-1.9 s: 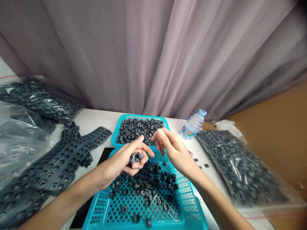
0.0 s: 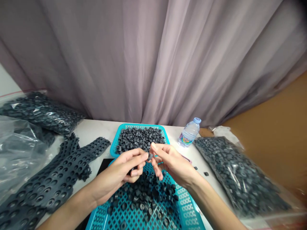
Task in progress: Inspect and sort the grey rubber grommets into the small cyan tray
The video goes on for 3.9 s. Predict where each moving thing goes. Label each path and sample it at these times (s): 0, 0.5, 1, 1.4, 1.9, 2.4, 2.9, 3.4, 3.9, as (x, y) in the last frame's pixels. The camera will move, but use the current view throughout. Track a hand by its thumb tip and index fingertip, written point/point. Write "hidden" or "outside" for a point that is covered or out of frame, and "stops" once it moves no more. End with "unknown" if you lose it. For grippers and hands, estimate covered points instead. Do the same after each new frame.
handful of grey rubber grommets: (133, 169) (131, 170) (131, 171) (130, 170) (131, 170) (130, 165) (128, 165) (127, 166) (126, 166)
left hand: (149, 153)/(147, 163) (148, 153)/(147, 160) (148, 153)/(148, 158) (147, 153)/(147, 159) (147, 151)/(146, 158) (145, 159)/(146, 152) (142, 157)/(147, 150) (143, 157)/(150, 149) (146, 157)/(151, 151)
right hand: (152, 143)/(152, 160) (151, 155)/(151, 156) (149, 156)/(148, 153) (150, 155)/(149, 155) (149, 160)/(150, 156) (151, 156)/(152, 157) (150, 153)/(150, 158) (151, 152)/(148, 156) (151, 155)/(156, 158)

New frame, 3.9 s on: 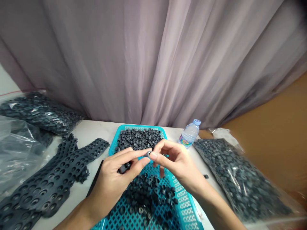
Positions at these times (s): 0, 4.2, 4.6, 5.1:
pink-handled thread snips: hidden (184, 160) (182, 158) (192, 156)
handful of grey rubber grommets: (124, 168) (132, 174) (138, 181) (176, 166)
grey rubber grommet: (149, 154) (156, 166) (161, 174) (200, 165)
left hand: (145, 159)/(150, 153) (155, 165)/(156, 167) (163, 170)/(163, 175) (203, 166)/(199, 170)

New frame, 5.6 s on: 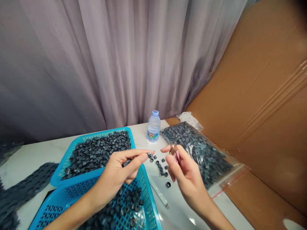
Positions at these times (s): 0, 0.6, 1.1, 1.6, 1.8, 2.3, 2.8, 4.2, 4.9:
pink-handled thread snips: (175, 154) (177, 178) (173, 186) (172, 186) (173, 182) (174, 176) (172, 172) (160, 167) (158, 167)
handful of grey rubber grommets: (126, 163) (133, 170) (131, 171) (129, 173) (129, 172) (128, 173) hidden (124, 173) (124, 173)
grey rubber grommet: (150, 155) (156, 164) (154, 166) (153, 168) (153, 168) (152, 167) (151, 171) (149, 169) (148, 168)
left hand: (149, 154)/(154, 153) (154, 161)/(160, 161) (153, 166)/(158, 161) (151, 168)/(156, 163) (151, 168)/(155, 164) (151, 168)/(150, 163) (144, 175)/(152, 167) (145, 169)/(145, 166) (145, 168)/(145, 167)
right hand: (167, 156)/(163, 154) (161, 169)/(158, 162) (158, 173)/(156, 163) (158, 173)/(155, 166) (157, 174)/(154, 167) (156, 170)/(152, 168) (156, 169)/(153, 170) (164, 173)/(156, 154) (163, 174)/(156, 155)

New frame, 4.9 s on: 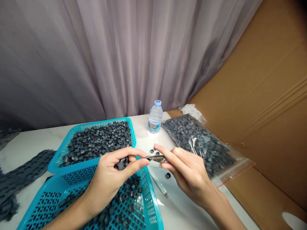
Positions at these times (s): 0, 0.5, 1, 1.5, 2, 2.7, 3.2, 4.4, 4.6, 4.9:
left hand: (145, 159)/(145, 158) (146, 160)/(145, 159) (146, 160)/(145, 160) (147, 160)/(145, 161) (147, 160)/(146, 161) (147, 161)/(147, 162) (146, 161)/(147, 161) (147, 162)/(147, 163) stops
right hand: (164, 165)/(157, 146) (164, 165)/(157, 147) (164, 165)/(157, 147) (164, 165)/(157, 146) (164, 165)/(157, 147) (164, 166)/(156, 149) (164, 166)/(157, 149) (163, 167)/(156, 148) (163, 166)/(156, 150) (163, 168)/(156, 153)

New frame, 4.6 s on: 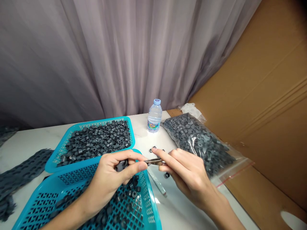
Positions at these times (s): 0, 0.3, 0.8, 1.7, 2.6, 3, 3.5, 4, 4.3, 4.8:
pink-handled thread snips: (159, 161) (159, 163) (160, 161) (154, 138) (154, 139) (87, 164) stops
handful of grey rubber grommets: (122, 165) (122, 166) (121, 164) hidden (15, 175) (31, 170) (4, 187) outside outside outside
grey rubber grommet: hidden hidden hidden hidden hidden hidden (18, 165) outside outside (0, 150)
left hand: (145, 163)/(145, 164) (146, 164)/(145, 165) (146, 162)/(144, 161) (87, 200)/(89, 199) (29, 140)/(42, 153) (35, 139)/(49, 148) (20, 149)/(34, 161) outside/(10, 182) outside/(9, 186) outside/(7, 176)
right hand: (162, 167)/(155, 150) (162, 168)/(155, 153) (165, 166)/(157, 148) (155, 140)/(156, 139) (156, 140)/(159, 143) (18, 193)/(6, 184) (11, 165)/(7, 169) outside/(7, 164) outside/(10, 174) outside/(26, 155)

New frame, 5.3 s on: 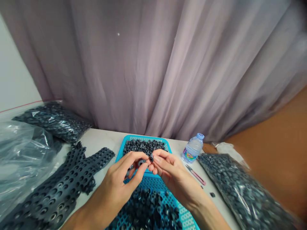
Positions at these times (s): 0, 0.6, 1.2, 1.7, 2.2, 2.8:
handful of grey rubber grommets: (129, 172) (127, 172) (127, 173) (126, 175) (127, 178) (128, 181)
grey rubber grommet: (152, 158) (152, 158) (153, 158) (149, 165) (151, 168) (151, 170)
left hand: (146, 165)/(148, 161) (148, 166)/(149, 162) (146, 169)/(148, 160) (146, 168)/(144, 163) (149, 170)/(144, 168) (146, 174)/(146, 168)
right hand: (156, 157)/(153, 160) (156, 156)/(152, 160) (157, 155)/(155, 163) (151, 161)/(152, 173) (155, 160)/(155, 173) (154, 164)/(153, 179)

